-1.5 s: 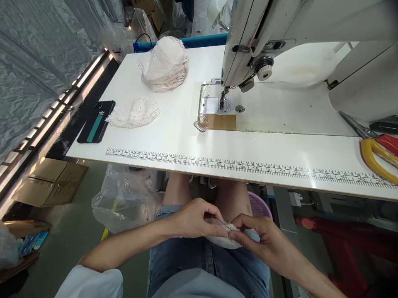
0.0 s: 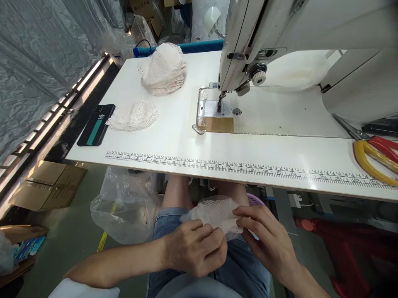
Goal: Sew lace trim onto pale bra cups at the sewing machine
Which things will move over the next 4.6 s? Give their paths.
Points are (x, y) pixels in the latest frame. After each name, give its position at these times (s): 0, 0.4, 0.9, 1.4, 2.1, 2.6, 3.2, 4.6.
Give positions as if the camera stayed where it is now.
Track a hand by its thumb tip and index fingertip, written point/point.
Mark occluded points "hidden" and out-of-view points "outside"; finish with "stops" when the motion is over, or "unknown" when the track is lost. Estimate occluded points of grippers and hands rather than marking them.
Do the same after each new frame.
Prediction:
pale lace-trimmed bra cup: (216, 216) (224, 215) (227, 216) (226, 234) (226, 237) (223, 229) (214, 215) (234, 227)
left hand: (222, 247)/(225, 241) (230, 264)/(230, 251) (244, 267)/(233, 220) (224, 227)/(228, 231) (229, 243)/(230, 232) (225, 231)/(224, 225) (219, 197)/(212, 209) (253, 232)/(239, 224)
right hand: (243, 224)/(237, 227) (248, 222)/(242, 224) (245, 219)/(240, 217) (234, 223)/(233, 228) (232, 229)/(232, 228) (229, 230)/(236, 233) (241, 215)/(250, 225) (250, 223)/(242, 214)

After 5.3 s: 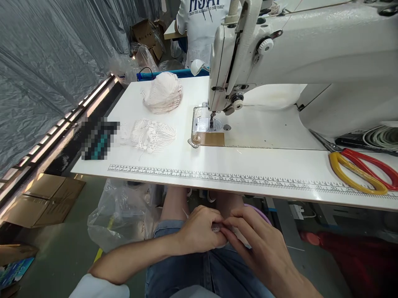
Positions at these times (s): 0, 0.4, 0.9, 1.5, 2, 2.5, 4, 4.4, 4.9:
pale lace-trimmed bra cup: (229, 233) (224, 232) (226, 234) (232, 242) (242, 238) (236, 248) (237, 246) (232, 244) (237, 250)
left hand: (225, 235)/(224, 240) (233, 236)/(221, 238) (234, 236)/(221, 237) (249, 247)/(235, 244) (253, 244)/(240, 245) (257, 254)/(241, 252) (251, 246)/(242, 247) (241, 243)/(235, 244) (229, 261)/(229, 249)
right hand: (227, 226)/(222, 223) (241, 219)/(242, 229) (240, 219)/(243, 231) (248, 225)/(248, 235) (282, 238)/(279, 243) (257, 235)/(253, 243) (245, 241)/(252, 251) (238, 241)/(248, 251) (241, 242)/(253, 253)

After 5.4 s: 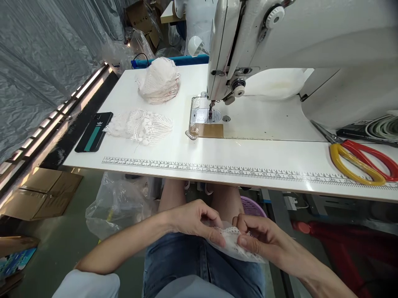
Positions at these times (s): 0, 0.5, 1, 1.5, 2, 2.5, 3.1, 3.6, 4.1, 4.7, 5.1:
pale lace-trimmed bra cup: (235, 244) (228, 238) (220, 237) (220, 241) (217, 237) (182, 179) (196, 142) (196, 139) (196, 138) (203, 133) (202, 131)
left hand: (228, 250)/(224, 240) (232, 239)/(227, 235) (209, 232)/(208, 232) (204, 240)/(213, 235) (220, 233)/(218, 228) (207, 158)/(198, 157) (208, 128)/(204, 124) (209, 128)/(204, 125) (196, 112)/(195, 113) (203, 118)/(214, 115) (202, 117)/(212, 107)
right hand: (236, 237)/(248, 246) (229, 231)/(234, 239) (230, 231)/(243, 242) (226, 230)/(239, 241) (217, 232)/(232, 237) (201, 154)/(218, 164) (224, 125)/(212, 126) (226, 124)/(214, 131) (225, 130)/(213, 131) (225, 130)/(212, 126) (230, 129)/(214, 123)

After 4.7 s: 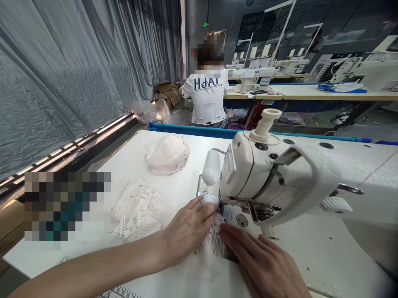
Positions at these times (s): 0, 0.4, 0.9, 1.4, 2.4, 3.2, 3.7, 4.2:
pale lace-trimmed bra cup: (208, 244) (207, 239) (205, 239) (206, 238) (205, 233) (202, 229) stops
left hand: (210, 221)/(224, 218) (209, 218)/(222, 206) (205, 224)/(220, 212) (203, 223)/(218, 212) (203, 218)/(218, 205) (223, 230)/(219, 225) (218, 224)/(217, 225) (219, 220)/(215, 223)
right hand: (241, 250)/(222, 232) (247, 247)/(224, 226) (242, 249)/(221, 228) (241, 251)/(221, 229) (243, 247)/(222, 227) stops

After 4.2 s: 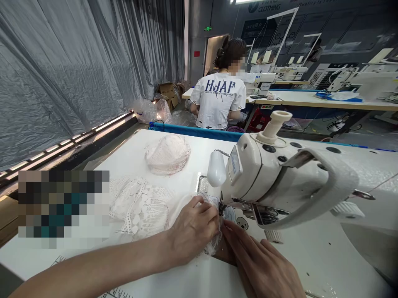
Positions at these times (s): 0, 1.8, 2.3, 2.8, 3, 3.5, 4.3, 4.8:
pale lace and mesh cup piece: (142, 207) (141, 218) (168, 263) hidden hidden hidden hidden hidden
left hand: (219, 223)/(215, 226) (150, 201)/(156, 204) (174, 226)/(174, 207) unknown

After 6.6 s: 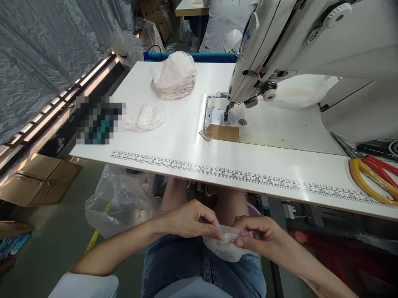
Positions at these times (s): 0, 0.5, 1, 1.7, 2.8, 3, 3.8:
pale lace and mesh cup piece: (228, 243) (226, 238) (236, 234) (242, 239) (239, 238) (239, 237) (230, 243)
left hand: (226, 237)/(222, 243) (216, 241)/(214, 234) (219, 229)/(229, 216) (225, 238)/(224, 231) (235, 257)/(233, 240) (232, 250)/(228, 244) (231, 251)/(230, 244)
right hand: (233, 240)/(231, 243) (240, 235)/(242, 244) (245, 231)/(246, 240) (250, 226)/(250, 237) (250, 231)/(252, 241) (249, 232)/(250, 241) (238, 245)/(234, 241)

